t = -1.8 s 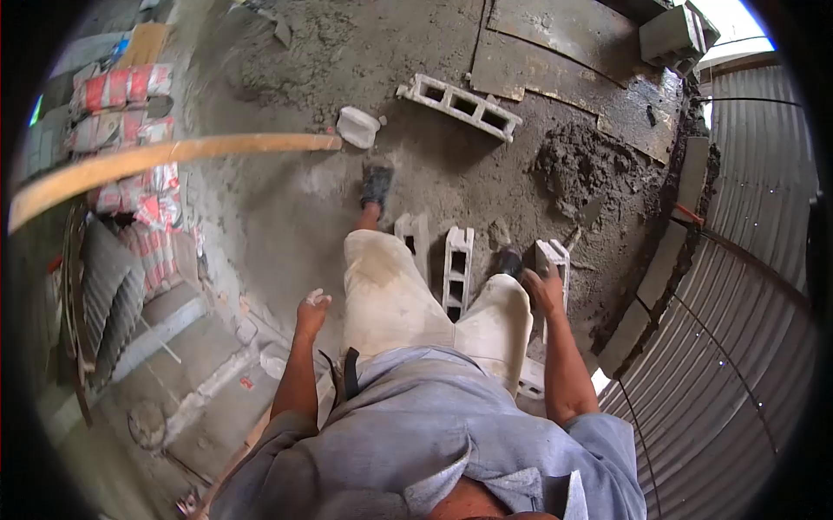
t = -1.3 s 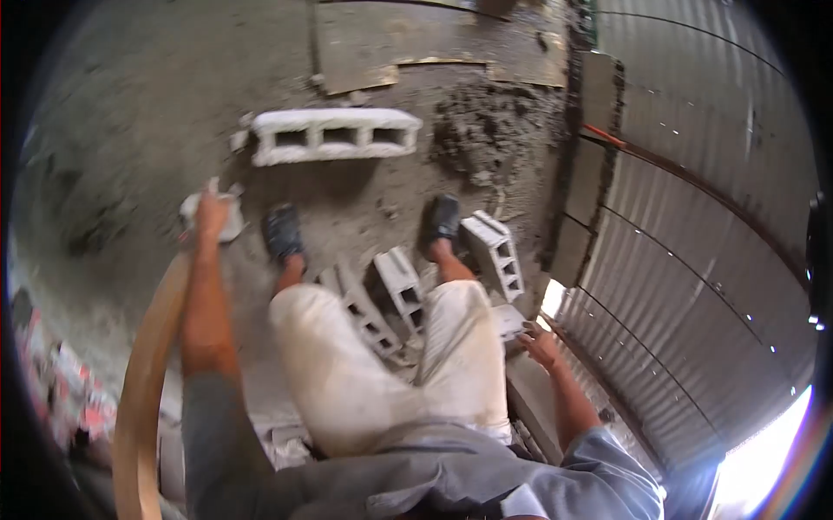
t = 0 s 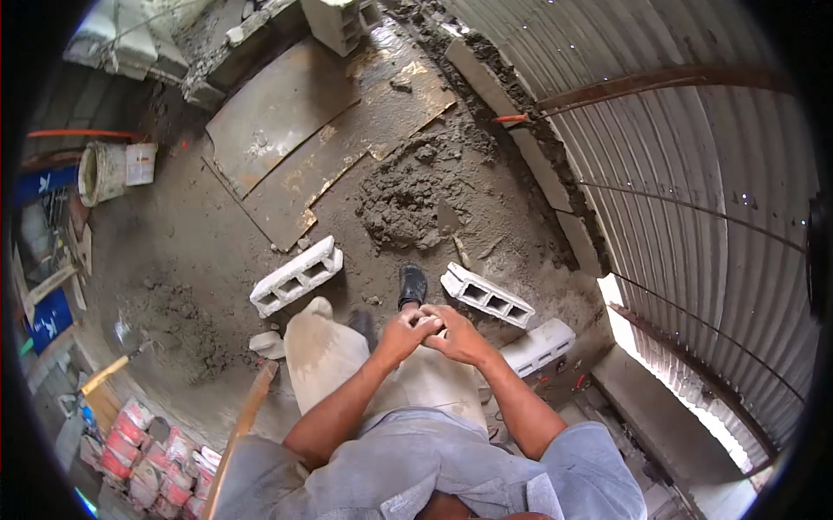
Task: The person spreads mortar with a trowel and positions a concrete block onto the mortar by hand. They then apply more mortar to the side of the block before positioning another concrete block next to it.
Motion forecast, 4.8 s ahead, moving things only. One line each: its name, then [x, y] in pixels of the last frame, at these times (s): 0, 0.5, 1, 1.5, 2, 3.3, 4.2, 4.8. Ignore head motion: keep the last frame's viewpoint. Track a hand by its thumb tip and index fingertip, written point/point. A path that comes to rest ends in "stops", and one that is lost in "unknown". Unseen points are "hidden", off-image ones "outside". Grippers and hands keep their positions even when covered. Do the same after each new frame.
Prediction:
mortar-filled concrete block: [485, 81] [485, 81] [485, 81] [485, 81] [489, 76] [485, 77] [508, 98] [512, 105]
small concrete chip: [424, 322] [513, 241] [552, 172] hidden hidden hidden [518, 114] hidden
left hand: [435, 320]/[428, 316] [413, 177]/[405, 170] [392, 22]/[404, 5] [466, 16]/[478, 0] [462, 40]/[491, 33] [467, 39]/[485, 36] [502, 66]/[513, 63] [500, 64]/[512, 64]
right hand: [425, 340]/[427, 301] [500, 239]/[506, 229] [545, 165]/[551, 168] [527, 76]/[529, 78] [513, 83]/[518, 79] [504, 95]/[520, 78] [511, 110]/[516, 110] [552, 111]/[555, 113]

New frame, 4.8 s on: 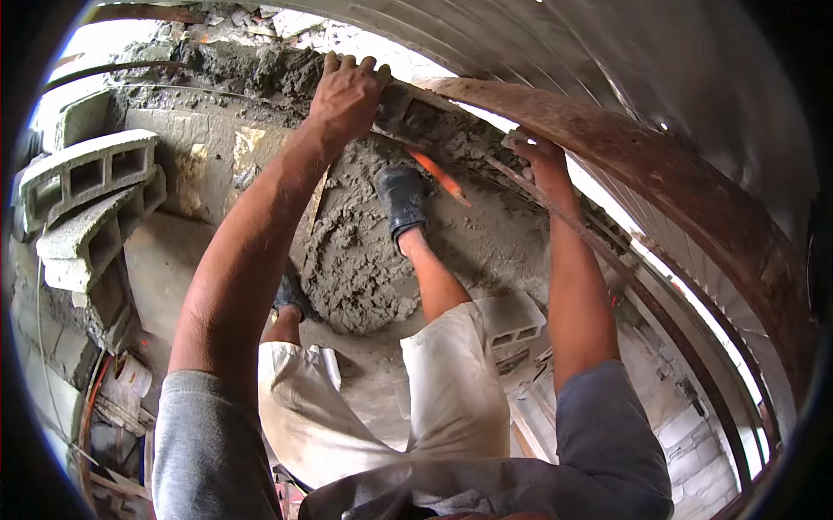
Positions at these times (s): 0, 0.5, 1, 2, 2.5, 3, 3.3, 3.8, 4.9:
mortar-filled concrete block: [427, 122] [426, 121] [426, 121] [380, 109] stops
left hand: [357, 91]/[385, 66] [358, 95]/[386, 64] [359, 96]/[387, 64] [367, 166]/[352, 121] [296, 88]/[290, 96] [298, 89]/[274, 97] [299, 90]/[270, 101] [293, 95]/[265, 115] [307, 217]/[293, 161]
right hand: [513, 138]/[518, 124] [489, 116]/[494, 115] [487, 120]/[501, 108] [513, 128]/[523, 120] [490, 122]/[511, 107] [486, 120]/[497, 106] [482, 115]/[494, 104] [483, 119]/[497, 108] [524, 169]/[534, 157]

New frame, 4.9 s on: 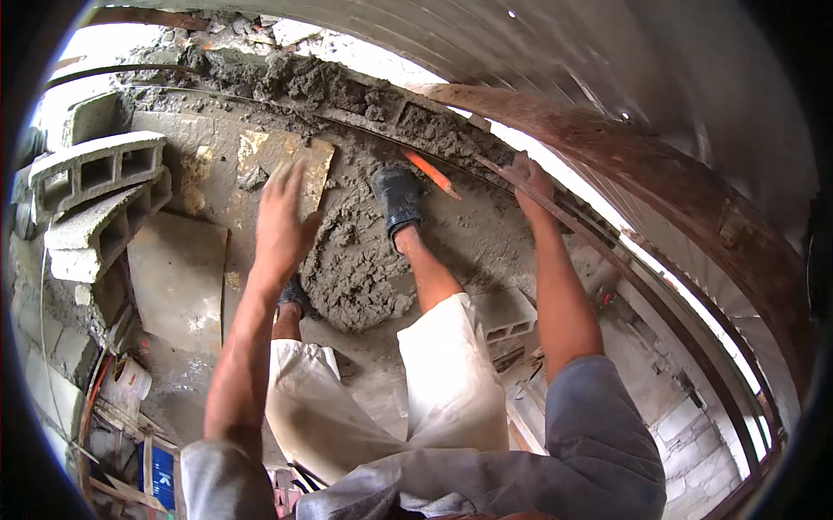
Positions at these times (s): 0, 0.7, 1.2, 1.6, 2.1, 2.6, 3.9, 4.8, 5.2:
mortar-filled concrete block: [387, 113] [389, 117] [390, 117] [390, 117] [393, 117] [346, 106] stops
left hand: [313, 208]/[302, 157] [437, 125]/[456, 105] [431, 129]/[459, 108] [432, 127]/[457, 108] [433, 125]/[460, 106] [393, 174]/[365, 126] [272, 364]/[234, 340] [281, 384]/[255, 370] [278, 386]/[256, 372]
right hand: [509, 165]/[518, 154] [484, 137]/[487, 112] [482, 138]/[487, 110] [482, 125]/[484, 106] [479, 123]/[486, 113] [497, 126]/[517, 115] [450, 276]/[454, 259] [358, 123]/[370, 94] [322, 177]/[330, 173]

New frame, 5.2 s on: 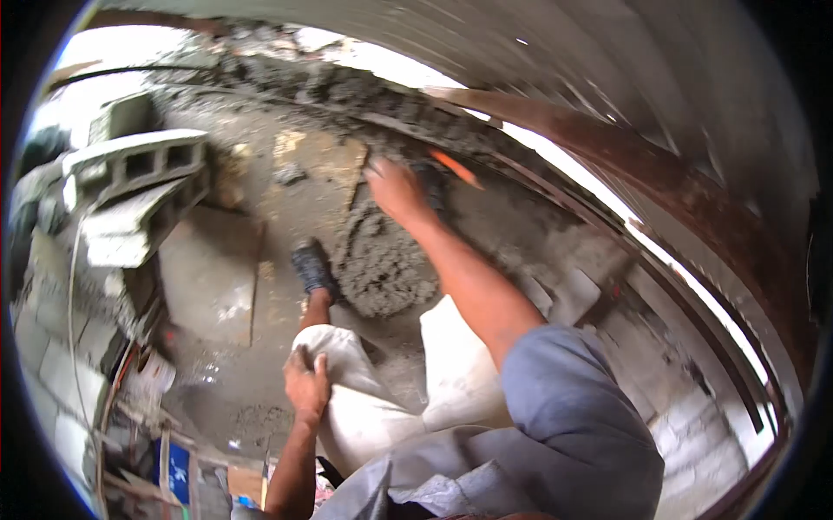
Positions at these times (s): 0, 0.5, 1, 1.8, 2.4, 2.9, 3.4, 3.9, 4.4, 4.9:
left hand: [321, 355]/[298, 345] [317, 365]/[295, 355] [304, 368]/[278, 359] [240, 452]/[230, 446] [165, 454]/[151, 428] [162, 425]/[161, 415] [83, 393]/[80, 373] [140, 377]/[139, 377] [146, 412]/[143, 402] [154, 435]/[152, 415]
right hand: [368, 169]/[374, 166] [355, 125]/[362, 125] [393, 305]/[404, 289] [512, 430]/[514, 422] [529, 409]/[530, 403] [424, 457]/[424, 448] [398, 491]/[402, 480] [412, 489]/[411, 485] [433, 474]/[432, 469] [433, 476]/[433, 470]

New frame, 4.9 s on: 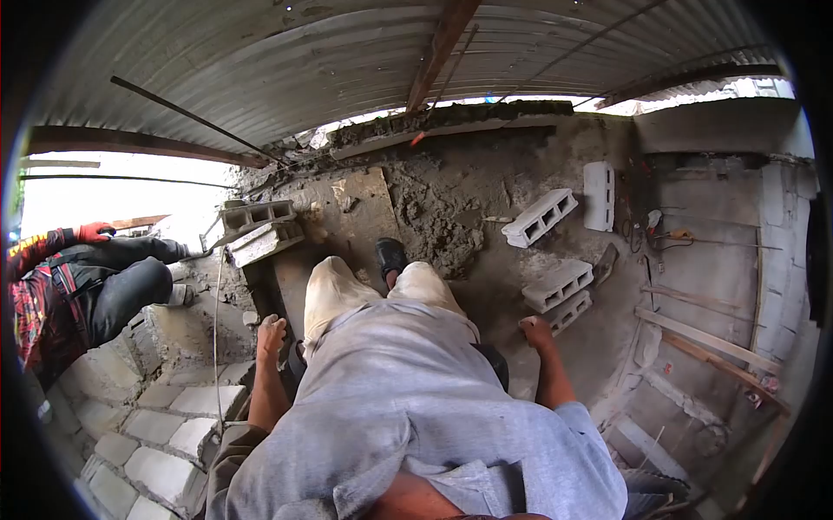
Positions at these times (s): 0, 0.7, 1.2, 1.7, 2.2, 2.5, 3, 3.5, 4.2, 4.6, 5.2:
steel masonry trowel: [480, 220] [480, 220] [480, 220] [480, 220] [480, 220] [480, 220] [472, 217] [461, 225] [467, 263] [465, 250] [377, 172]
left hand: [282, 317]/[282, 313] [282, 313]/[279, 307] [306, 286]/[305, 281] [405, 354]/[406, 350] [437, 300]/[427, 294] [458, 257]/[454, 250] [457, 264]/[453, 263] [457, 265]/[453, 261] [459, 263]/[456, 261] [440, 270]/[433, 264] [390, 290]/[369, 294]
right hand: [521, 318]/[523, 318] [514, 375]/[515, 379] [543, 359]/[542, 361] [596, 298]/[594, 297] [556, 248]/[554, 250] [533, 241]/[530, 242] [491, 211]/[492, 209] [474, 230]/[480, 226] [477, 266]/[481, 264] [475, 254]/[479, 251] [394, 182]/[402, 179]

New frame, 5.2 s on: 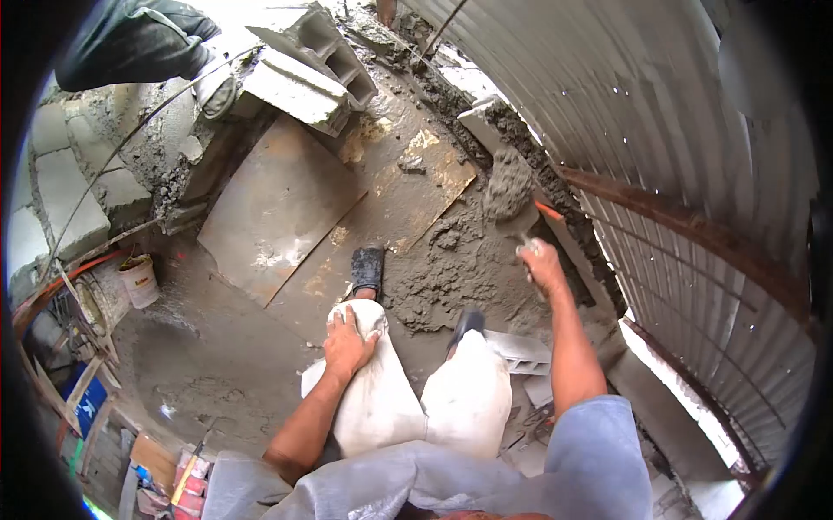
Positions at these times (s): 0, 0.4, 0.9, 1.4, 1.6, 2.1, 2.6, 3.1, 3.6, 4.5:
steel masonry trowel: [513, 211] [495, 77] [426, 53] [444, 43] [431, 45] [467, 62] [411, 77] [390, 61] [390, 51] [437, 268]
left hand: [377, 332]/[346, 303] [378, 296]/[345, 287] [404, 299]/[372, 301] [403, 299]/[376, 303] [402, 299]/[376, 303] [400, 300]/[376, 305] [395, 303]/[372, 308] [396, 313]/[373, 315] [387, 314]/[363, 314] [386, 350]/[359, 339]
right hand: [520, 247]/[524, 251] [502, 98]/[508, 104] [444, 73]/[446, 69] [459, 68]/[460, 63] [440, 61]/[446, 61] [480, 88]/[487, 91] [427, 99]/[430, 97] [406, 68]/[407, 67] [397, 77]/[408, 76] [449, 270]/[457, 267]

